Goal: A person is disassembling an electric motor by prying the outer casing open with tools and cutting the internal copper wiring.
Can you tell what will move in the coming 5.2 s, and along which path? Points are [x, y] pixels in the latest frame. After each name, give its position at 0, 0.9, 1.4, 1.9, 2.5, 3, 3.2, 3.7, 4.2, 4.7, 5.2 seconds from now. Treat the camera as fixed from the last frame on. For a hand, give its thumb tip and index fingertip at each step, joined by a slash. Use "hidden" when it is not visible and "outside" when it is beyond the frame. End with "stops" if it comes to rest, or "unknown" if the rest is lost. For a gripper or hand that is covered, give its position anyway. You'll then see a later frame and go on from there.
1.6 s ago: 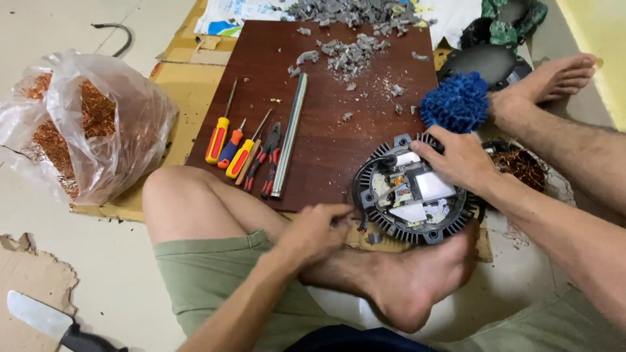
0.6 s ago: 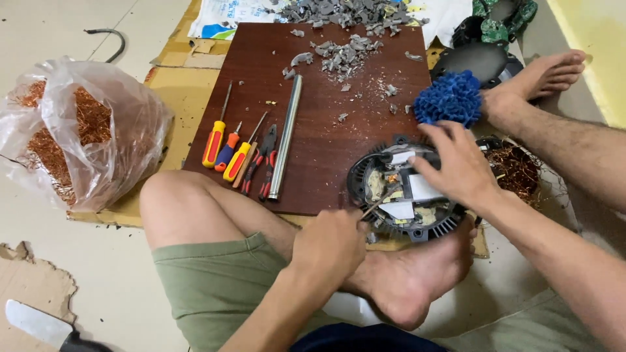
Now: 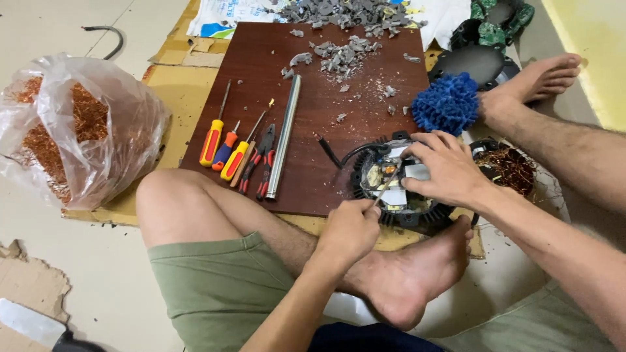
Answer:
round black finned motor housing: [403, 184] [405, 182] [407, 186] [406, 188] [404, 185] [405, 169] stops
long screwdriver with dark blue handle: [374, 203] [366, 223] [364, 221] [367, 218] [327, 200] [322, 189] [319, 194] [323, 198] stops
stubby blue and orange screwdriver: [226, 148] [226, 148] [226, 148] [226, 148] [226, 148] [226, 148] [226, 148] [226, 148] [227, 138] [295, 168] [423, 113]
left hand: [373, 210]/[379, 212] [364, 244]/[363, 239] [355, 236]/[364, 223] [362, 234]/[359, 229] [328, 207]/[326, 199] [315, 205]/[313, 197] [311, 196]/[305, 193] [264, 178]/[256, 175] [236, 169]/[224, 156] [285, 168]/[284, 180] [310, 174]/[301, 174]
right hand: [404, 183]/[406, 157] [435, 101]/[454, 101] [421, 157]/[441, 138] [419, 160]/[442, 150] [390, 186]/[401, 164] [393, 157]/[405, 147] [394, 155]/[407, 146] [394, 159]/[408, 150] [395, 161]/[409, 150] [373, 182]/[373, 157] [400, 138]/[407, 139]

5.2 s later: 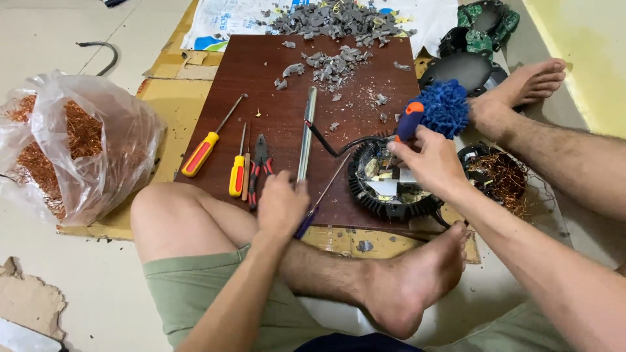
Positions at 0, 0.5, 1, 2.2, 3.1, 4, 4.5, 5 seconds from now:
stubby blue and orange screwdriver: [408, 124] [406, 133] hidden hidden [373, 189] [386, 194] [372, 205] [374, 195]
left hand: [302, 184]/[294, 183] [300, 196]/[295, 192] [393, 190]/[377, 185] [364, 194]/[362, 201] [367, 190]/[370, 187] [382, 204]/[381, 193] [369, 206]/[375, 200] [368, 195]/[367, 198]
right hand: [390, 146]/[397, 147] [391, 153]/[399, 156] [399, 207]/[377, 182] [393, 159]/[403, 137] [399, 155]/[410, 136] [400, 157]/[411, 137] stops

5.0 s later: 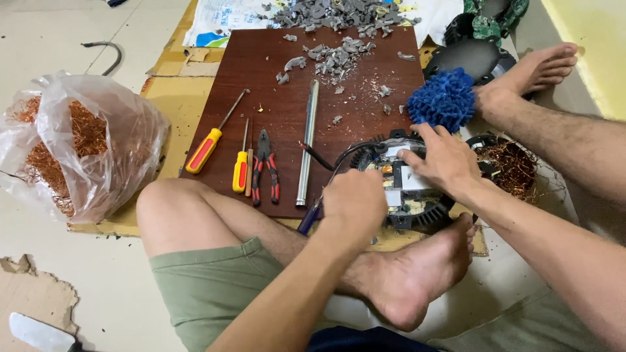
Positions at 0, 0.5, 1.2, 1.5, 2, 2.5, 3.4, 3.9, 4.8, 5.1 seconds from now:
stubby blue and orange screwdriver: [374, 189] [375, 181] [372, 186] [357, 180] [402, 118] [406, 120] [395, 120] [394, 136] stops
shiny metal pipe: [308, 144] [308, 144] [308, 144] [308, 144] [308, 144] [308, 144] [308, 144] [308, 144] [301, 144] [333, 71]
left hand: [372, 188]/[371, 192] [367, 178]/[370, 181] [373, 189]/[362, 189] [372, 179]/[356, 183] [304, 191]/[308, 197] [305, 192]/[309, 197] [306, 191]/[310, 196] [309, 194]/[309, 197] [312, 150]/[304, 173] [322, 151]/[327, 190]
right hand: [404, 153]/[414, 129] [409, 154]/[421, 128] [407, 156]/[410, 126] [376, 194]/[371, 180] [389, 142]/[397, 144] [393, 142]/[402, 143] [387, 141]/[400, 136] [381, 153]/[398, 149] stops

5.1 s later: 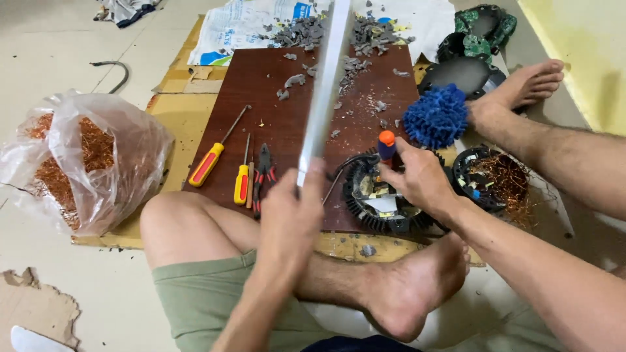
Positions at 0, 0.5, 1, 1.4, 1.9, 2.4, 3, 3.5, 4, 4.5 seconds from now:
stubby blue and orange screwdriver: [387, 148] [390, 151] [388, 153] [392, 148] [400, 158] [397, 158] [394, 150] [384, 155] [385, 169] [386, 183]
shiny metal pipe: [323, 93] [361, 167] [357, 102] [362, 99] [367, 173] [378, 131] [296, 131] [297, 159] [294, 170] [294, 170]
left hand: [316, 164]/[322, 200] [352, 216]/[348, 251] [350, 183]/[346, 212] [355, 178]/[350, 205] [355, 213]/[344, 237] [368, 199]/[354, 222] [293, 173]/[288, 186] [294, 194]/[284, 187] [389, 160]/[381, 167] [377, 177]/[375, 187]
right hand: [371, 165]/[389, 161] [382, 176]/[381, 157] [386, 173]/[390, 162] [388, 170]/[393, 160] [396, 178]/[393, 163] [393, 176]/[394, 165] [384, 171]/[396, 157] [412, 150]/[401, 138] [404, 157]/[416, 149] [407, 165]/[425, 157]

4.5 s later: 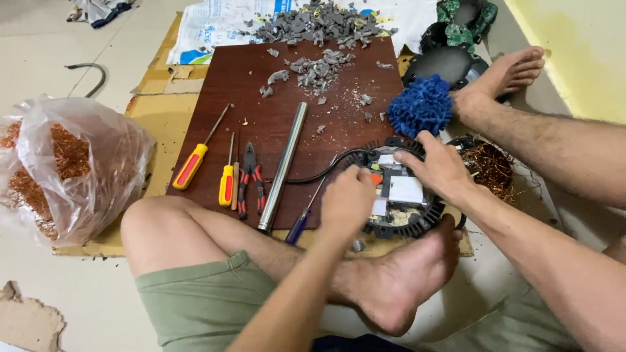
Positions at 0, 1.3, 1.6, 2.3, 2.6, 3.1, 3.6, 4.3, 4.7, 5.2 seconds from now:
stubby blue and orange screwdriver: [375, 179] [372, 182] [366, 185] [355, 186] [357, 179] [364, 185] [363, 187] [332, 184] [312, 183] [312, 183]
small copper coil component: hidden hidden hidden hidden hidden hidden hidden [401, 151] [377, 182] [372, 183]
left hand: [365, 173]/[364, 183] [367, 171]/[358, 184] [362, 176]/[355, 187] [347, 174]/[351, 188] [354, 169]/[342, 177] [368, 191]/[352, 194] [364, 193]/[352, 198] [361, 183]/[347, 172] [388, 187]/[381, 187] [367, 189]/[373, 193]
right hand: [395, 159]/[413, 151] [399, 157]/[407, 153] [399, 156]/[409, 153] [401, 153]/[412, 150] [397, 152]/[409, 154] [375, 164]/[387, 152] [380, 161]/[390, 157] [410, 139]/[412, 143] [387, 177]/[381, 181] [382, 180]/[376, 185]

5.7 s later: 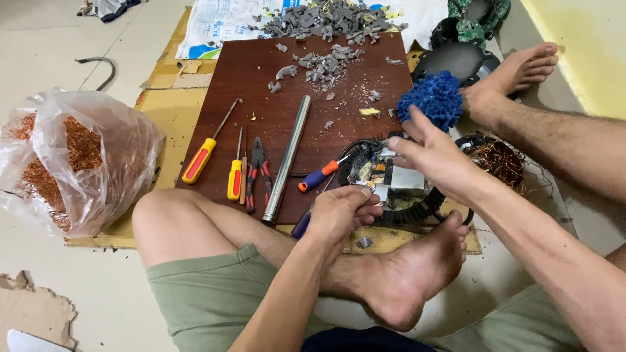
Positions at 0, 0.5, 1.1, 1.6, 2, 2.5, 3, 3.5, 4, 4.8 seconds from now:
stubby blue and orange screwdriver: [320, 176] [320, 176] [320, 176] [320, 176] [320, 176] [320, 176] [324, 172] [329, 183] [347, 183] [354, 193]
small copper coil component: [371, 188] [377, 193] [377, 184] [378, 177] [378, 177] hidden hidden hidden hidden hidden
small yellow tape strip: [369, 111] [353, 114] stops
left hand: [367, 192]/[369, 192] [372, 198]/[374, 200] [364, 182]/[370, 185] [371, 181]/[373, 186] [372, 180]/[374, 181] [367, 191]/[367, 192] [318, 189]/[309, 179] [324, 197]/[312, 190] [349, 186]/[341, 187] [348, 193]/[351, 196]
right hand: [389, 140]/[414, 109] [383, 190]/[386, 191] [389, 174]/[380, 177] [389, 177]/[379, 171] [388, 177]/[378, 170] [417, 151]/[413, 152] [430, 147]/[447, 145] [404, 152]/[427, 134] [410, 147]/[422, 139] [412, 157]/[416, 146]

